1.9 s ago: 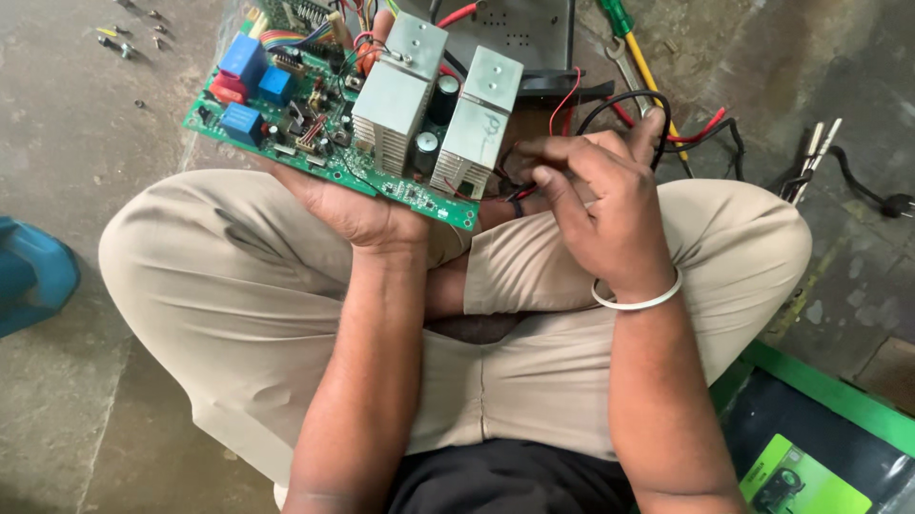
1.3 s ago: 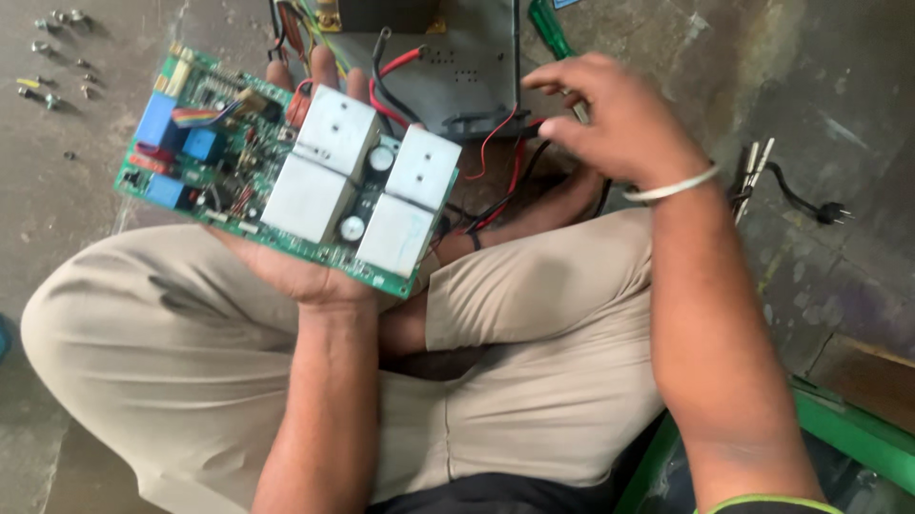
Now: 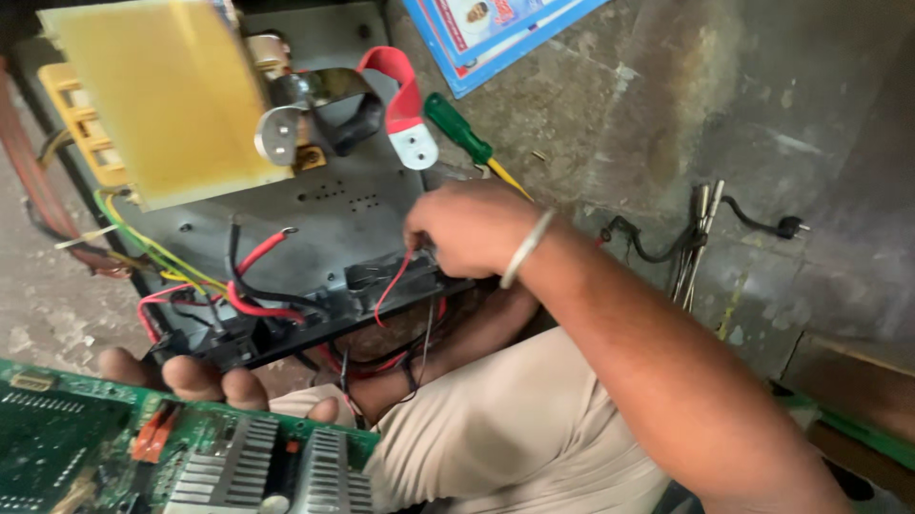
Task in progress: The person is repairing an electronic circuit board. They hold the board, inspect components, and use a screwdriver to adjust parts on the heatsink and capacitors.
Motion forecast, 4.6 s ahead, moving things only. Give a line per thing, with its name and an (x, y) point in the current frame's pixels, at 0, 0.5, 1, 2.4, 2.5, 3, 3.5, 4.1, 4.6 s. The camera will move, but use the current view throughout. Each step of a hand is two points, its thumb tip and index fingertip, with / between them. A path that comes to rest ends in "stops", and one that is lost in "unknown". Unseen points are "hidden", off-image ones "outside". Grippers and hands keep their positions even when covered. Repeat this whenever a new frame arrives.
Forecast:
green circuit board with heatsinks: (179, 460) (185, 470) outside outside outside outside outside outside outside
yellow screwdriver shaft: (509, 178) (509, 178) (509, 178) (509, 178) (509, 178) (509, 178) (509, 178) (509, 178) (526, 200)
open metal inverter chassis with transformer: (243, 178) (231, 204) (254, 200) stops
left hand: (74, 467)/(127, 369) outside/(163, 348) outside/(170, 377) outside/(297, 383) outside/(282, 390) outside/(233, 390) outside/(239, 395) outside/(181, 408) outside/(197, 424)
right hand: (451, 248)/(416, 245) (428, 267)/(397, 268) (438, 265)/(424, 227) outside outside outside outside outside (480, 169)/(493, 151)

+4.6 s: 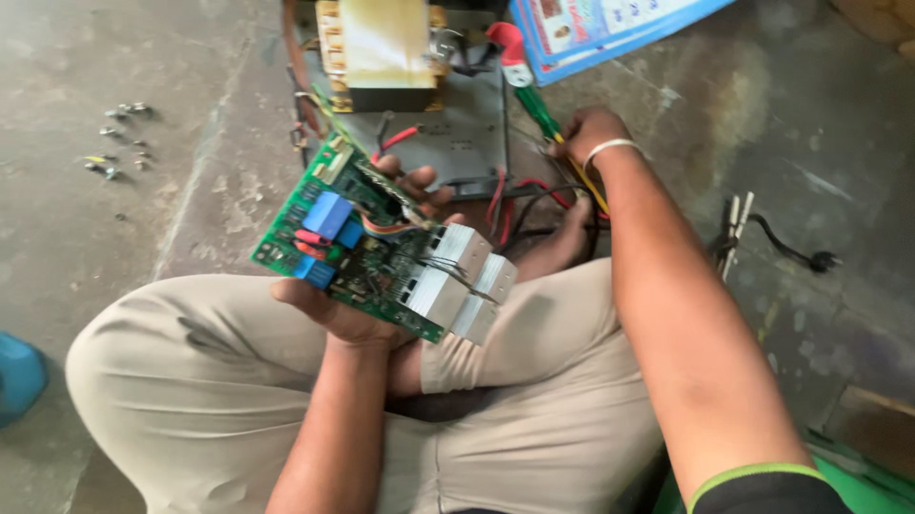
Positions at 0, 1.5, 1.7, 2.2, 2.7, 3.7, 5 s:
green circuit board with heatsinks: (383, 246) (357, 247) (373, 242) (386, 271) (416, 274) (455, 269) (442, 265)
yellow screwdriver shaft: (586, 180) (686, 180) (702, 199) (596, 354) (545, 405) (567, 396) (568, 397)
green screwdriver handle: (536, 110) (605, 159) (585, 171) stops
left hand: (274, 297)/(388, 160) (279, 276)/(403, 200) (301, 285)/(392, 199) (285, 282)/(414, 220) (329, 315)/(453, 223) (391, 300)/(474, 226) (356, 258)/(443, 207)
right hand: (554, 149)/(567, 138) (676, 180)/(698, 211) (690, 207)/(701, 214) (561, 359)/(539, 294) (498, 380)/(483, 321) (518, 363)/(502, 314) (530, 364)/(516, 311)

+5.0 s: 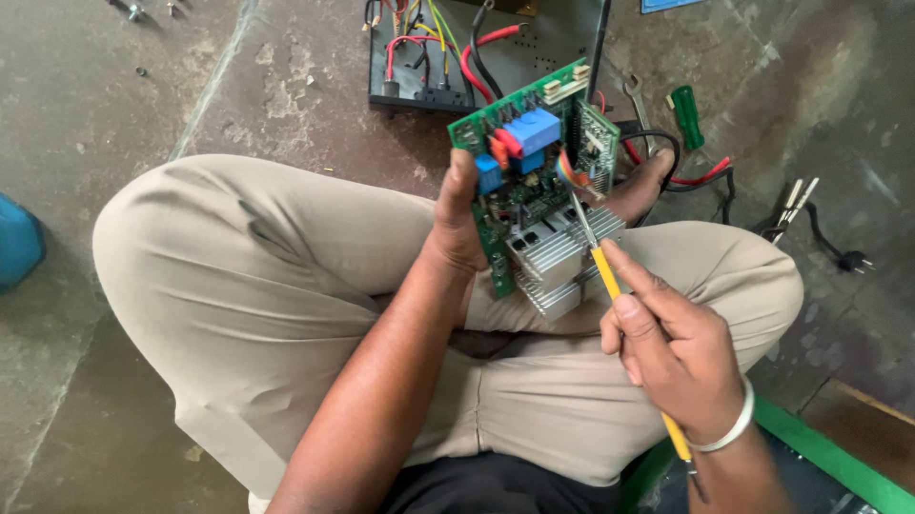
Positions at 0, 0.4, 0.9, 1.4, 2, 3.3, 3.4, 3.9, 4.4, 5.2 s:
green circuit board with heatsinks: (536, 188) (523, 195) (550, 202) (569, 207) (563, 213) (565, 217) (566, 217) (563, 216) (561, 213) (562, 202)
yellow screwdriver shaft: (639, 346) (645, 328) (681, 328) (685, 335) (688, 337) (679, 354) (681, 358) (645, 382) (631, 376) (617, 376)
left hand: (451, 162)/(538, 125) (417, 172)/(563, 130) (456, 179)/(554, 150) (491, 182)/(559, 177) (485, 190)/(577, 159) (493, 205)/(583, 180) (493, 207)/(582, 186) (492, 213)/(591, 167) (500, 210)/(593, 155) (526, 208)/(581, 123)
right hand: (620, 306)/(607, 251) (607, 289)/(581, 238) (637, 294)/(614, 242) (655, 303)/(636, 253) (663, 304)/(646, 254) (659, 319)/(650, 263) (661, 329)/(652, 270) (635, 346)/(619, 280) (627, 345)/(616, 278) (608, 335)/(605, 276)

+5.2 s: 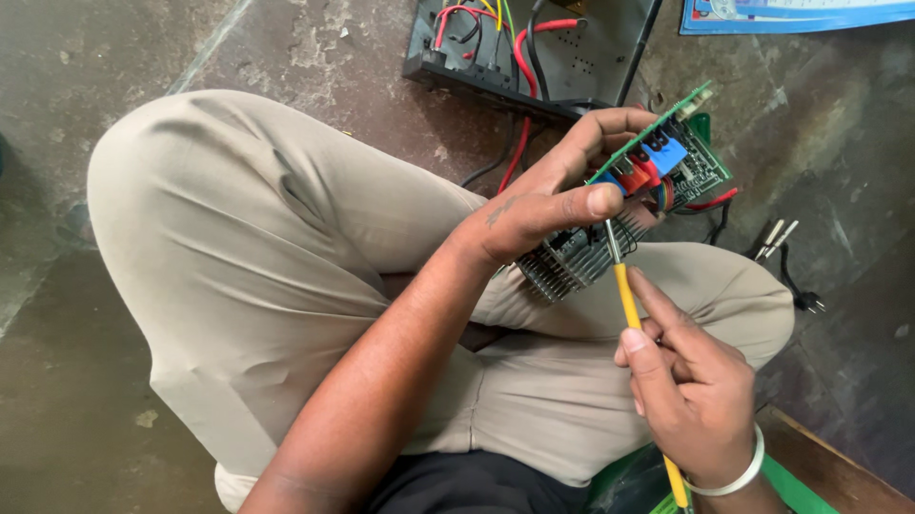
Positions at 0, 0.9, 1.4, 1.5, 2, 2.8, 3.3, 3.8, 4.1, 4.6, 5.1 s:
green circuit board with heatsinks: (626, 197) (620, 186) (611, 179) (607, 175) (608, 179) (605, 163) (586, 156) (570, 141) (564, 135) (559, 134) (559, 140)
yellow screwdriver shaft: (650, 383) (633, 370) (647, 366) (642, 364) (627, 357) (592, 424) (516, 434) stops
left hand: (608, 197)/(648, 119) (609, 184)/(635, 114) (589, 160)/(624, 116) (587, 156)/(623, 116) (590, 166)/(626, 118) (554, 142)/(611, 103) (532, 145)/(597, 104) (509, 115)/(565, 94) (509, 128)/(550, 100) (506, 142)/(539, 114) (503, 127)/(536, 110)
right hand: (632, 339)/(636, 280) (621, 327)/(626, 270) (634, 324)/(643, 269) (629, 326)/(636, 270) (612, 315)/(615, 256) (571, 427)/(554, 375) (599, 188)/(613, 170) (563, 155)/(582, 135) (555, 159)/(578, 146) (558, 161)/(577, 149) (575, 154)/(589, 135)

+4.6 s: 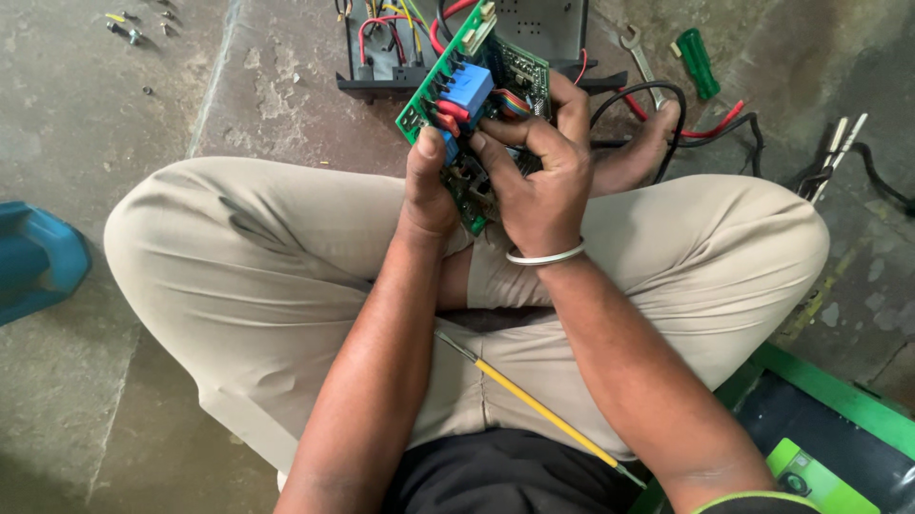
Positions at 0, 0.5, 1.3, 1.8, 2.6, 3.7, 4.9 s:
green circuit board with heatsinks: (475, 114) (472, 121) (466, 138) (473, 149) (480, 155) (509, 136) (511, 117)
yellow screwdriver shaft: (545, 411) (545, 411) (555, 406) (614, 377) (537, 416) (526, 382) (526, 382)
left hand: (424, 138)/(467, 101) (416, 126)/(462, 98) (352, 95)/(432, 54) (354, 95)/(464, 58) (359, 114)/(509, 79) (399, 87)/(495, 84) (421, 119)/(504, 126)
right hand: (476, 140)/(488, 124) (480, 130)/(485, 108) (526, 402)/(523, 373) (589, 354)/(583, 312) (510, 420)/(517, 396) (561, 115)/(562, 51) (526, 144)/(542, 137)

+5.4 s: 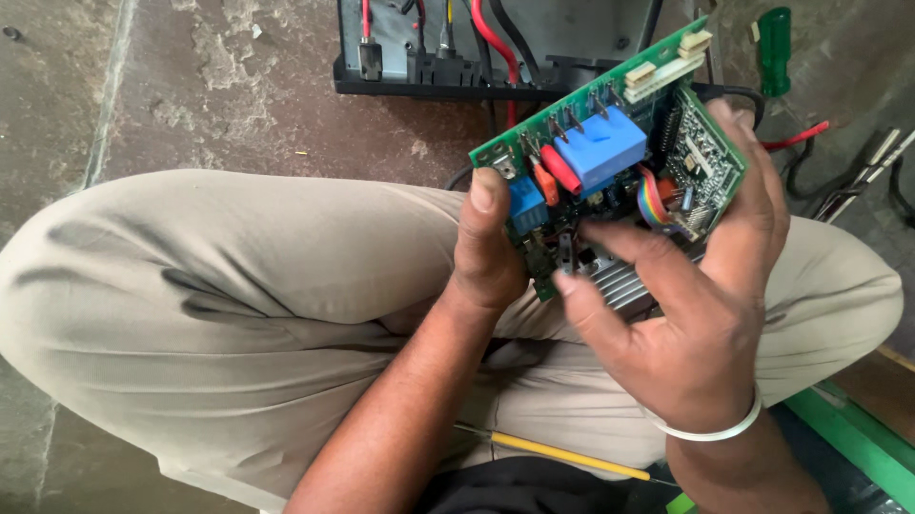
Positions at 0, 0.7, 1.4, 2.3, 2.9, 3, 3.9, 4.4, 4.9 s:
green circuit board with heatsinks: (612, 171) (596, 160) (565, 140) (598, 132) (584, 144) (596, 150) (587, 150) (580, 146) (565, 157)
left hand: (481, 189)/(588, 139) (480, 189)/(560, 124) (452, 214)/(516, 99) (501, 218)/(552, 74) (464, 202)/(545, 85) (479, 212)/(559, 102) (442, 205)/(543, 117) (419, 191)/(532, 147) (406, 165)/(514, 126)
right hand: (565, 280)/(601, 233) (578, 279)/(587, 255) (554, 263)/(574, 250) (562, 251)/(601, 241) (611, 221)/(631, 224) (610, 218)/(627, 222) (577, 245)/(594, 230) (563, 247)/(581, 221) (557, 255)/(568, 219)

